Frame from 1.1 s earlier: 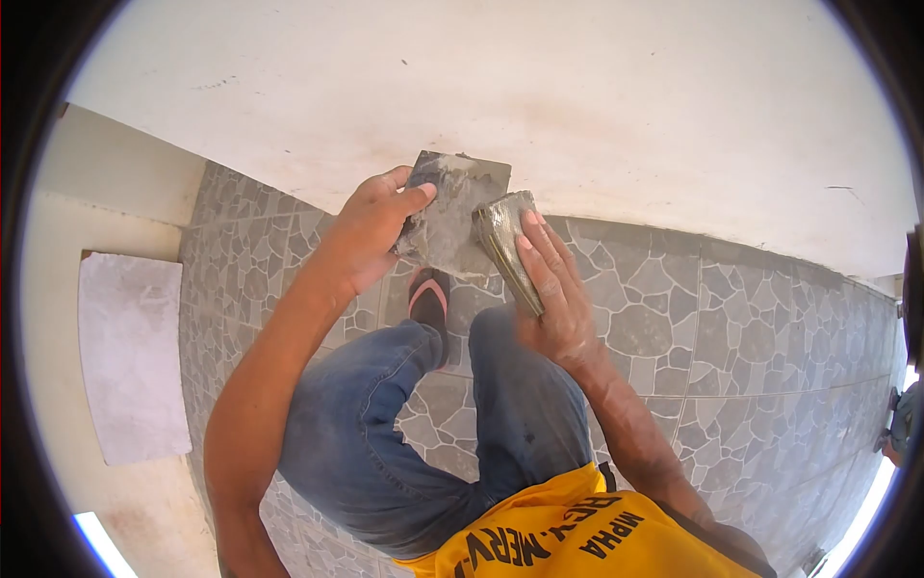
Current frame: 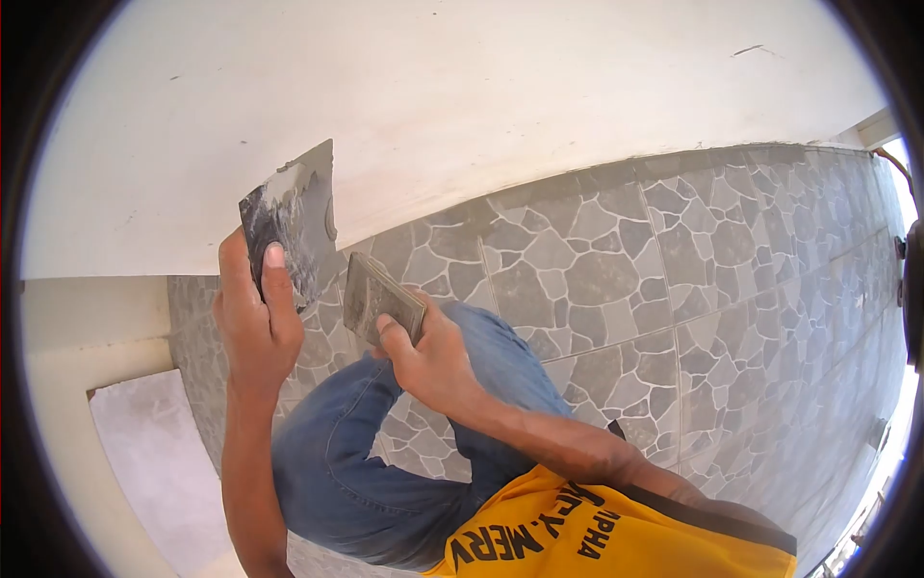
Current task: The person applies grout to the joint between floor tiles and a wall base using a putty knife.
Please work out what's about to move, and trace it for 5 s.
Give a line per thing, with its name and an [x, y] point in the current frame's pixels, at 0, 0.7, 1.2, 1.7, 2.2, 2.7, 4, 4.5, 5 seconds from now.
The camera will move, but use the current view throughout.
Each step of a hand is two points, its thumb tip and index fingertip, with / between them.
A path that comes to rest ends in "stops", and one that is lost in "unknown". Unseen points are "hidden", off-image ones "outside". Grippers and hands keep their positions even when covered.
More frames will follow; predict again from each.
black-handled grout-smeared putty knife: [293, 224] [334, 218] [358, 220] [355, 237] [353, 302] [381, 293] [388, 292] [387, 296] [387, 300]
olive-gray flat scraper blade: [381, 301] [382, 285] [405, 275] [440, 242] [464, 232] [462, 224] [436, 219] [404, 225] [412, 224]
left hand: [271, 251]/[255, 213] [314, 265]/[302, 232] [340, 274]/[330, 241] [335, 271]/[328, 245] [341, 301]/[341, 292] [373, 288]/[384, 280] [375, 293]/[384, 284] [376, 303]/[381, 295] [380, 301]/[389, 292]
right hand: [388, 317]/[393, 295] [393, 301]/[394, 285] [416, 283]/[407, 277] [470, 247]/[449, 234] [467, 223]/[469, 224] [465, 221]/[468, 225] [423, 237]/[434, 227] [387, 241]/[398, 234] [389, 242]/[399, 233]

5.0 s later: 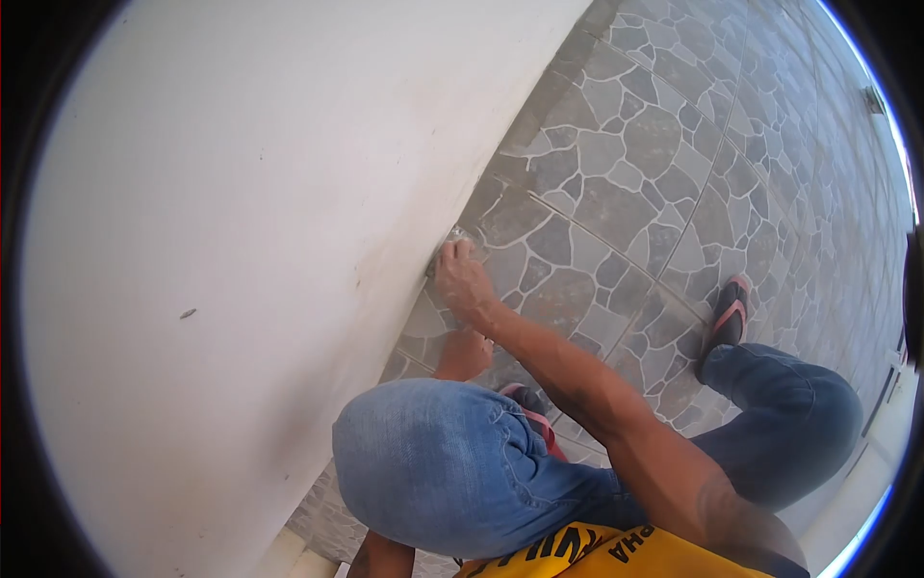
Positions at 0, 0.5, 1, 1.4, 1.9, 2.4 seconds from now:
olive-gray flat scraper blade: [455, 240] [522, 177] [474, 213] [473, 214] [507, 216] [565, 203]
right hand: [450, 277]/[451, 259] [526, 200]/[529, 179] [487, 228]/[486, 215] [489, 236]/[490, 227] [525, 234]/[512, 216] [570, 214]/[571, 209]

